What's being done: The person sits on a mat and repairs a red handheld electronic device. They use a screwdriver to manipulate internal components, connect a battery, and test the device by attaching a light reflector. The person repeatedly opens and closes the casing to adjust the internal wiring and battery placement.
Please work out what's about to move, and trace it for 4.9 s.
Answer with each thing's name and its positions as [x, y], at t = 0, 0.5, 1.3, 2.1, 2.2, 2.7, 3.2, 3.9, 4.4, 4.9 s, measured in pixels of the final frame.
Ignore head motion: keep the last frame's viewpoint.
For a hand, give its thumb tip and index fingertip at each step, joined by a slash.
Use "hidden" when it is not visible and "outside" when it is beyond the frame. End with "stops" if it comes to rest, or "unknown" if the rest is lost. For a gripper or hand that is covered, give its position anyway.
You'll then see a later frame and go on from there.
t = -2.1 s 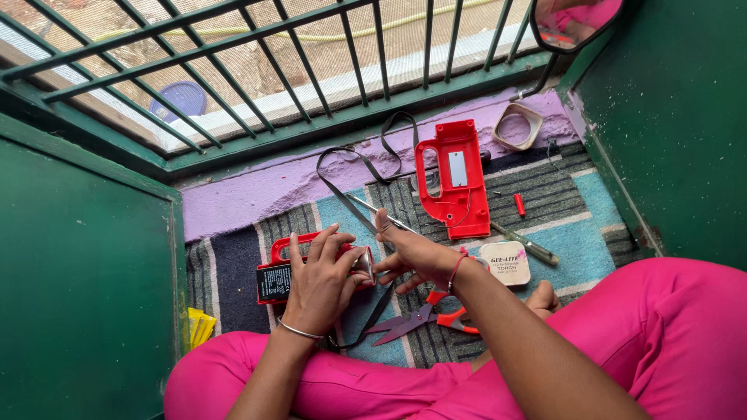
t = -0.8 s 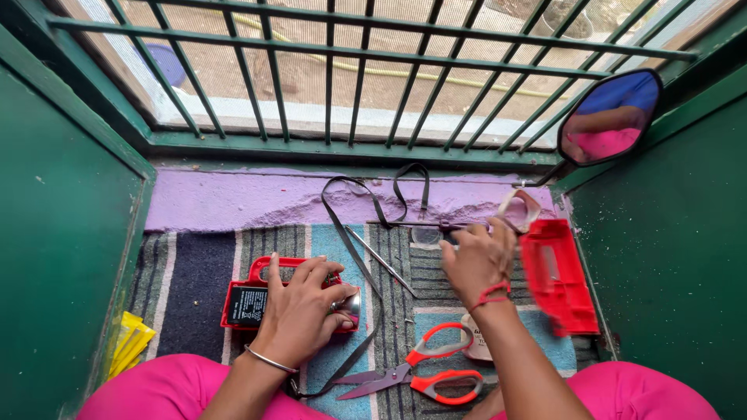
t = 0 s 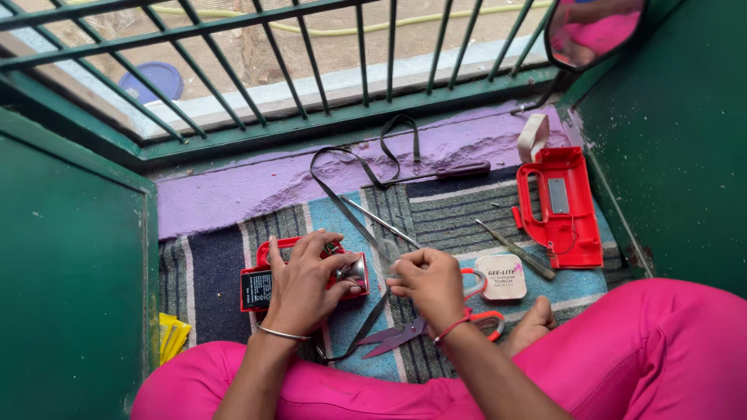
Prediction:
clear round lens: [389, 253] [393, 262] [372, 275] hidden hidden hidden hidden hidden hidden hidden
left hand: [356, 288]/[359, 255] [357, 287]/[360, 258] [357, 289]/[358, 260] [355, 288]/[357, 261] [357, 287]/[357, 261] [357, 289]/[356, 262] [354, 291]/[353, 266] [354, 290]/[350, 265] [332, 322]/[327, 235] [325, 319]/[322, 239]
right hand: [399, 261]/[397, 264] [391, 280]/[391, 251] [369, 279]/[377, 280] [367, 281]/[370, 265] [363, 283]/[363, 271] [362, 280]/[362, 280] [363, 282]/[363, 262] [369, 285]/[364, 255] [360, 282]/[358, 259] [359, 282]/[353, 254]

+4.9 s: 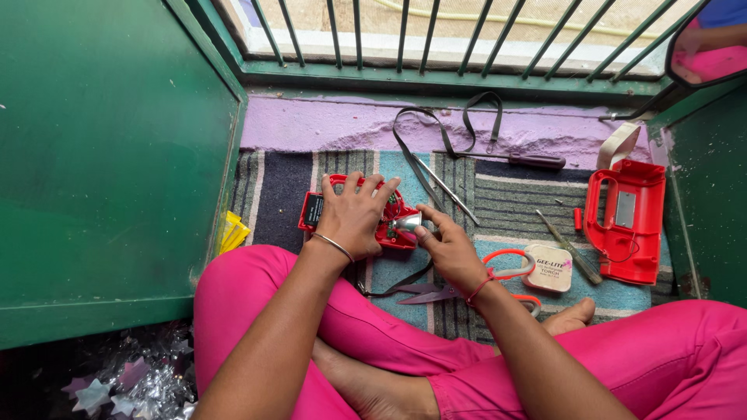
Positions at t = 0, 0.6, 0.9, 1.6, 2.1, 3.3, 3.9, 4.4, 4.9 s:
red torch body half with battery: [354, 213] [341, 205] [218, 264] [192, 393] [191, 392] [176, 400] [279, 254] [365, 216] [359, 209]
silver cone reflector: [410, 224] [393, 206] [297, 236] [256, 338] [267, 339] [241, 363] [343, 242] [419, 215] [415, 201]
left hand: [376, 252]/[395, 178] [366, 239]/[375, 170] [274, 281]/[248, 207] [270, 415]/[189, 316] outside/[245, 358] outside/[242, 370] [310, 292]/[353, 221] [394, 247]/[440, 196] [431, 226]/[418, 184]
right hand: [415, 229]/[415, 204] [395, 221]/[402, 190] [308, 249]/[306, 204] [257, 325]/[240, 311] [273, 341]/[249, 305] [257, 384]/[237, 333] [355, 239]/[332, 209] [431, 222]/[423, 196] [423, 219]/[433, 211]

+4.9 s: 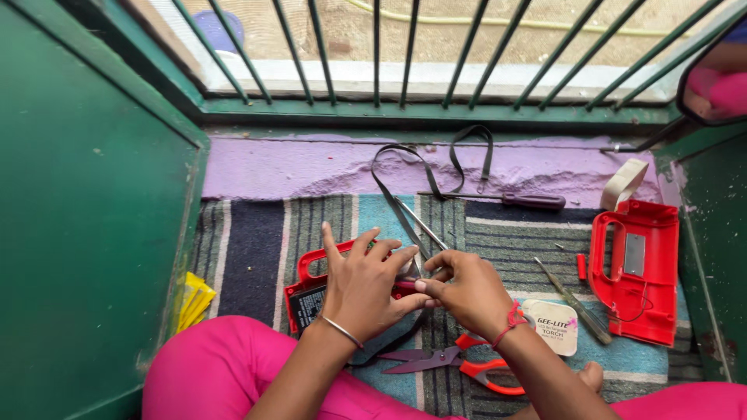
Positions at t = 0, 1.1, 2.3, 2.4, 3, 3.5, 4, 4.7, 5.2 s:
red torch body half with battery: [348, 286] [362, 277] [381, 271] [377, 271] [376, 268] [376, 268] stops
silver cone reflector: [411, 268] [420, 272] [435, 275] [437, 270] [439, 268] [412, 262] [420, 266] stops
clear round lens: hidden [432, 280] [448, 251] [444, 251] [441, 237] [446, 224] [450, 217] [446, 222] [446, 225]
left hand: [430, 303]/[413, 251] [423, 295]/[413, 238] [420, 286]/[421, 250] [428, 294]/[427, 248] [446, 297]/[435, 242] [418, 287]/[419, 240] [426, 287]/[420, 247] stops
right hand: [421, 287]/[431, 273] [426, 305]/[426, 273] [457, 262]/[460, 263] [450, 263]/[452, 264] [447, 250]/[445, 257] [454, 224]/[447, 232] [457, 218]/[450, 225] [450, 221]/[450, 228] [450, 225]/[452, 226]

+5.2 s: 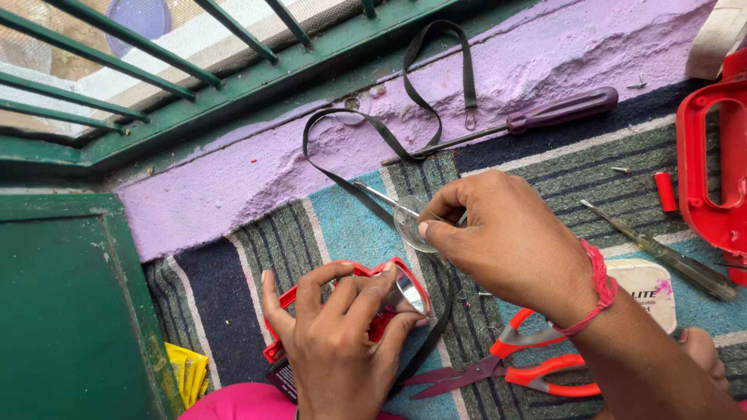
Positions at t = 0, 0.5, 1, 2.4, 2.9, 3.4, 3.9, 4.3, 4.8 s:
red torch body half with battery: [343, 322] [342, 324] [333, 327] [325, 340] [315, 355] [319, 352] [320, 354] [317, 347] [305, 405]
red torch casing cover: [719, 169] [719, 169] [719, 169] [719, 169] [746, 177] [701, 154] outside [531, 184] [478, 222]
silver cone reflector: [404, 292] [402, 288] [401, 288] [404, 295] [401, 305] [397, 316] [391, 320] [382, 311] [370, 367]
clear round lens: [416, 223] [418, 237] [411, 283] hidden hidden hidden hidden hidden hidden
left hand: [417, 316]/[392, 271] [416, 311]/[391, 281] [409, 308]/[382, 292] [404, 310]/[393, 278] [411, 321]/[398, 277] [414, 329]/[394, 279] [424, 347]/[392, 282] [422, 341]/[385, 281] [415, 370]/[292, 295]
right hand: [419, 226]/[428, 216] [431, 237]/[431, 222] [413, 282]/[423, 279] [407, 362]/[411, 307] outside [745, 131]/outside outside [566, 251]/[528, 155] [494, 315]/[481, 167]

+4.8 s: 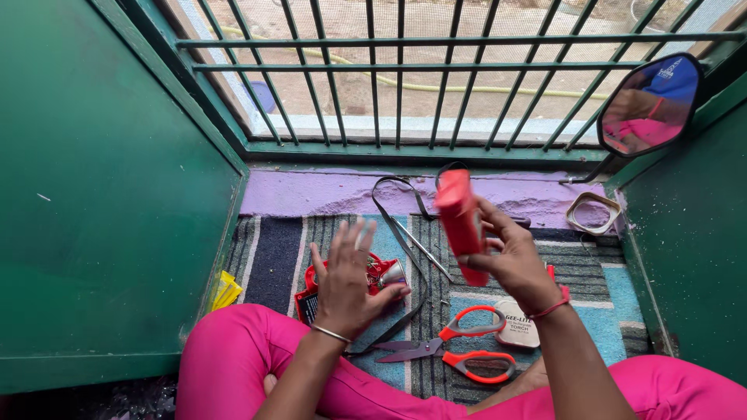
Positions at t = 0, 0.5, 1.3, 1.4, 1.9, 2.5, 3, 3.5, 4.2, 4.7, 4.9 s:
red torch body half with battery: [348, 288] [350, 297] [348, 291] [348, 289] [378, 277] [384, 279] [384, 278] [383, 278] [383, 270] stops
red torch casing cover: [462, 228] [362, 267] [316, 238] [319, 239] [372, 261] [375, 264] [375, 262] [374, 262] [369, 261] [373, 259] [367, 262]
silver cone reflector: [392, 275] [392, 276] [393, 276] [395, 274] [422, 261] stops
left hand: [411, 292]/[376, 220] [341, 306]/[341, 231] [314, 280]/[292, 218] [314, 280]/[300, 217] [343, 287]/[365, 238] [357, 293]/[372, 241] [358, 292]/[372, 241] [357, 292]/[377, 239] [398, 281]/[405, 239] [401, 286]/[412, 240] [396, 288]/[405, 245]
right hand: [460, 264]/[470, 198] [405, 291]/[406, 223] [399, 298]/[389, 247] [400, 297]/[395, 242] [423, 292]/[434, 221] [431, 284]/[425, 243] [426, 281]/[424, 242] [418, 284]/[422, 240] [415, 278]/[426, 244] [416, 282]/[422, 249] [418, 280]/[421, 247]

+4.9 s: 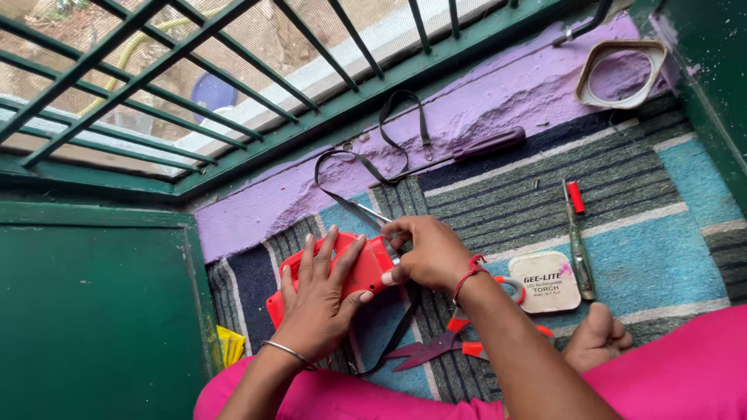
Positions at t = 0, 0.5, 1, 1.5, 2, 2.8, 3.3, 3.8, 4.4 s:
red torch body half with battery: [334, 287] [329, 289] [337, 294] [334, 291] [331, 292] [318, 305] [325, 291] [322, 293] [313, 291]
red torch casing cover: [330, 274] [326, 276] [330, 280] [331, 279] [327, 280] [315, 295] [365, 161] [376, 172] [370, 180]
left hand: [367, 299]/[360, 244] [368, 297]/[354, 240] [314, 285]/[281, 243] [309, 282]/[292, 254] [306, 281]/[301, 253] [278, 266]/[281, 253] [301, 267]/[309, 247] [315, 269]/[325, 236] [339, 285]/[341, 272]
right hand: [387, 282]/[384, 234] [384, 281]/[374, 229] [384, 281]/[371, 232] [385, 280]/[374, 234] [383, 280]/[373, 232] [354, 314]/[316, 260] [381, 212]/[374, 182] [387, 212]/[384, 187] [381, 217]/[384, 192]

